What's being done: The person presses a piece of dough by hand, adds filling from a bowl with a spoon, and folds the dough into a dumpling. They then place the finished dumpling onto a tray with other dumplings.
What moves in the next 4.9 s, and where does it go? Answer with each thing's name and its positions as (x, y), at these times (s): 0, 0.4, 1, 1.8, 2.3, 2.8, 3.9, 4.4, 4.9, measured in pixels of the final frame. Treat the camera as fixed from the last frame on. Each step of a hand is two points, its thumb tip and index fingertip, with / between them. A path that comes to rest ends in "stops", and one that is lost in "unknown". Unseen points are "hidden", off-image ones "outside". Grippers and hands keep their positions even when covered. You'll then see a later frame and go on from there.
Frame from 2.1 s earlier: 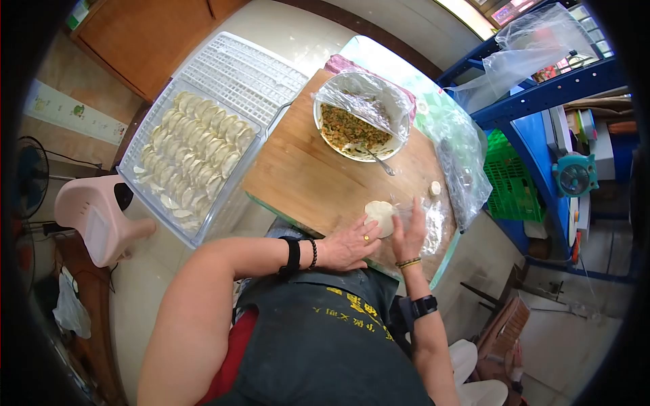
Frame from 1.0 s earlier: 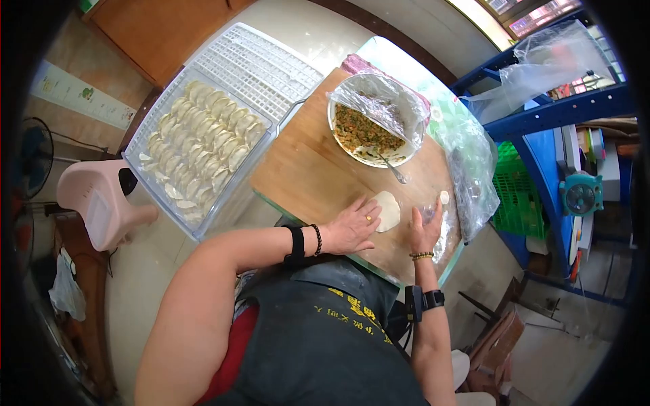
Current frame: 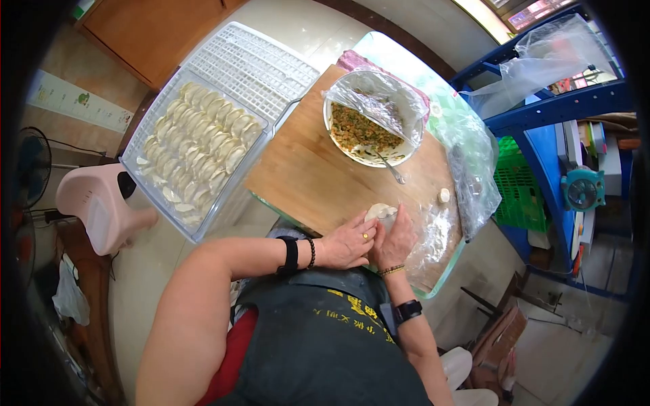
round dough wrapper: (380, 216) (376, 212) (372, 211) (388, 230) (387, 227) (381, 222) (360, 212) (365, 216) (360, 214)
small clear glass: (388, 220) (413, 216) (411, 208) (411, 220) (416, 210) (405, 208) (366, 206) (400, 206) (389, 199)
left hand: (364, 262)/(374, 239) (370, 255)/(379, 228) (362, 254)/(372, 230) (368, 264)/(381, 240) (365, 272)/(378, 247) (364, 270)/(378, 245) (354, 264)/(361, 238) (352, 253)/(356, 232) (344, 255)/(351, 232)
right hand: (379, 223)/(403, 205) (401, 219)/(427, 200) (402, 207)/(427, 189) (403, 227)/(422, 204) (407, 210)/(434, 196) (391, 204)/(419, 190) (361, 214)/(374, 188) (391, 210)/(416, 187) (374, 197)/(402, 179)

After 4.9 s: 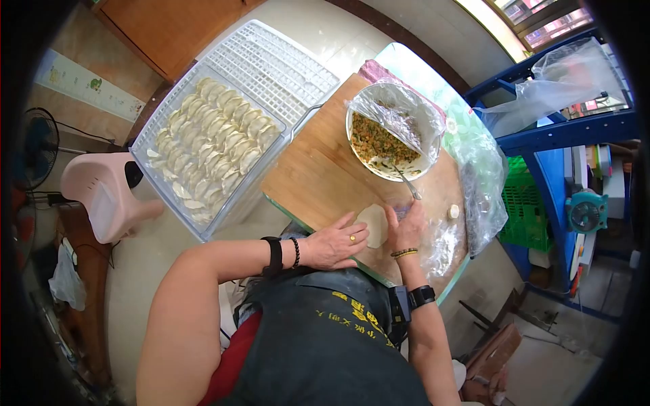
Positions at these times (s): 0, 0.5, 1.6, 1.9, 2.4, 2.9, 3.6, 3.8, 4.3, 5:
round dough wrapper: (373, 225) (363, 225) (369, 220) (368, 218) (379, 223) (362, 222) (351, 220) (348, 219) (349, 213) (350, 210)
small clear glass: (401, 212) (385, 212) (428, 224) stops
metal spoon: (407, 182) (407, 182) (407, 182) (407, 182) (404, 182) (401, 181) (378, 163) (383, 158) (387, 155) (380, 151)
left hand: (355, 264)/(364, 242) (350, 267)/(361, 244) (331, 227)/(330, 231) (336, 214)/(339, 231) (381, 208)/(389, 216) (364, 203)/(376, 212) (349, 199)/(366, 208) (346, 198)/(364, 207) (346, 196)/(363, 204) (347, 194)/(361, 201)
right hand: (387, 209)/(415, 194) (374, 216)/(400, 197) (356, 240)/(358, 238) (361, 234)/(363, 236) (383, 233)/(391, 236) (399, 198)/(407, 187) (389, 166)/(391, 166) (394, 169)/(396, 166) (402, 167)/(402, 161) (390, 162)/(389, 159)

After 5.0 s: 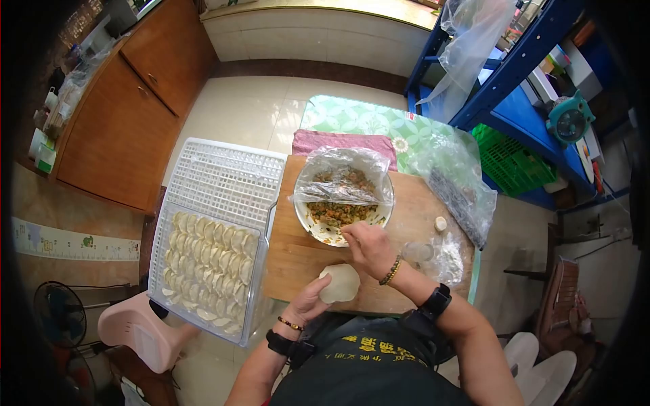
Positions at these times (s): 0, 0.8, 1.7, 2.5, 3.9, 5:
round dough wrapper: (339, 283) (335, 284) (334, 283) (316, 283) (302, 272) (337, 234)
metal spoon: (336, 227) (347, 236) (355, 228) (346, 217) (344, 215) (374, 219)
left hand: (329, 274)/(346, 269) (325, 274)/(343, 270) (324, 274)/(342, 269) (305, 273)/(325, 268) (284, 264)/(309, 256) (310, 208)/(343, 203)
right hand: (346, 235)/(345, 233) (359, 243)/(358, 238) (364, 235)/(364, 234) (352, 214)/(350, 218) (356, 208)/(351, 212) (401, 221)/(391, 220)

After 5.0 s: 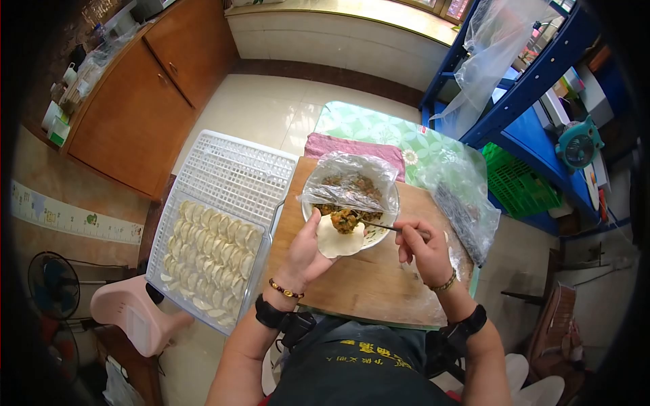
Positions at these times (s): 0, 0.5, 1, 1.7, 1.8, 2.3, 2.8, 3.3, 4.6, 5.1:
round dough wrapper: (340, 236) (343, 240) (342, 245) (341, 250) (341, 250) (343, 255) (342, 256) hidden (323, 277) (350, 307)
metal spoon: (378, 225) (367, 245) (370, 254) (365, 271) (368, 267) (369, 264) (366, 273) (364, 275) (373, 236) (381, 242)
left hand: (317, 208)/(349, 207) (318, 215)/(352, 214) (317, 218)/(352, 217) (314, 224)/(353, 224) (316, 226)/(353, 226) stops
right hand: (404, 229)/(394, 227) (391, 269)/(387, 261) (390, 281)/(389, 272) (389, 294)/(387, 285) (393, 292)/(391, 284) (392, 289)/(389, 280) (393, 295)/(389, 286) (389, 296)/(384, 287) (381, 258)/(380, 244) (373, 299)/(371, 298)

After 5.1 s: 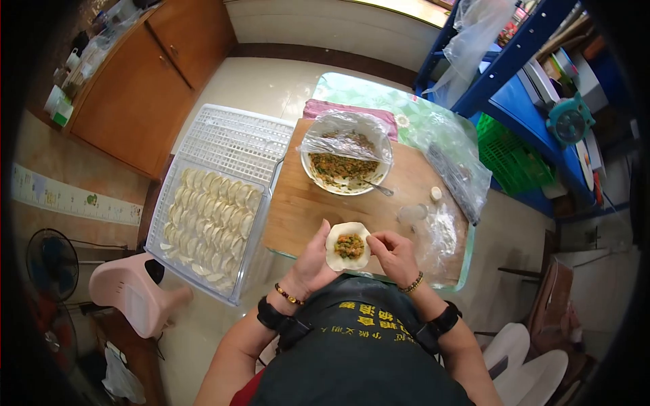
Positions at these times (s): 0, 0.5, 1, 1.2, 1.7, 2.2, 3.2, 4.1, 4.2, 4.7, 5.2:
round dough wrapper: (348, 247) (357, 269) (362, 278) (363, 281) stops
left hand: (323, 219)/(360, 226) (337, 241)/(371, 250) (345, 248)/(376, 263) (347, 249)/(378, 265) (352, 250)/(379, 264) (355, 253)/(381, 269) (351, 246)/(375, 268) (353, 250)/(377, 268) (354, 251)/(376, 268) (364, 259)/(375, 273) (358, 249)/(381, 274)
right hand: (370, 238)/(369, 239) (377, 262)/(379, 260) (379, 268)/(381, 264) (381, 271)/(383, 268) (382, 264)/(378, 266) (380, 268)/(379, 269) stops

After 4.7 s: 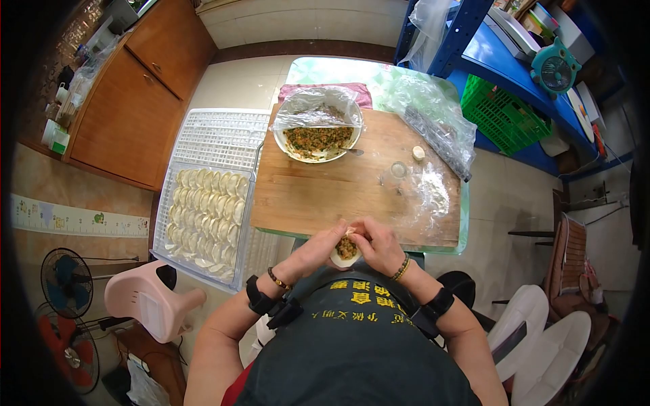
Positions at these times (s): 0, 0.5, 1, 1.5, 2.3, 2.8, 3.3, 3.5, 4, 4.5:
round dough wrapper: (345, 250) (347, 246) (351, 252) (351, 251) (346, 239) (343, 231) (353, 232) stops
left hand: (341, 220)/(358, 237) (332, 210)/(362, 235) (338, 217)/(367, 242) (338, 217)/(369, 238) (334, 211)/(360, 224) (329, 209)/(353, 216) (351, 228)/(364, 225) (363, 248)/(363, 223) (358, 238)/(361, 222) (359, 236)/(363, 221)
right hand: (353, 234)/(354, 230) (356, 230)/(356, 229) (354, 234)/(357, 234) (349, 236)/(354, 233) (365, 228)/(367, 227) (359, 254)/(357, 239) (364, 244)/(368, 237) (366, 240)/(369, 232) (366, 242)/(368, 226) (370, 238)/(370, 232)

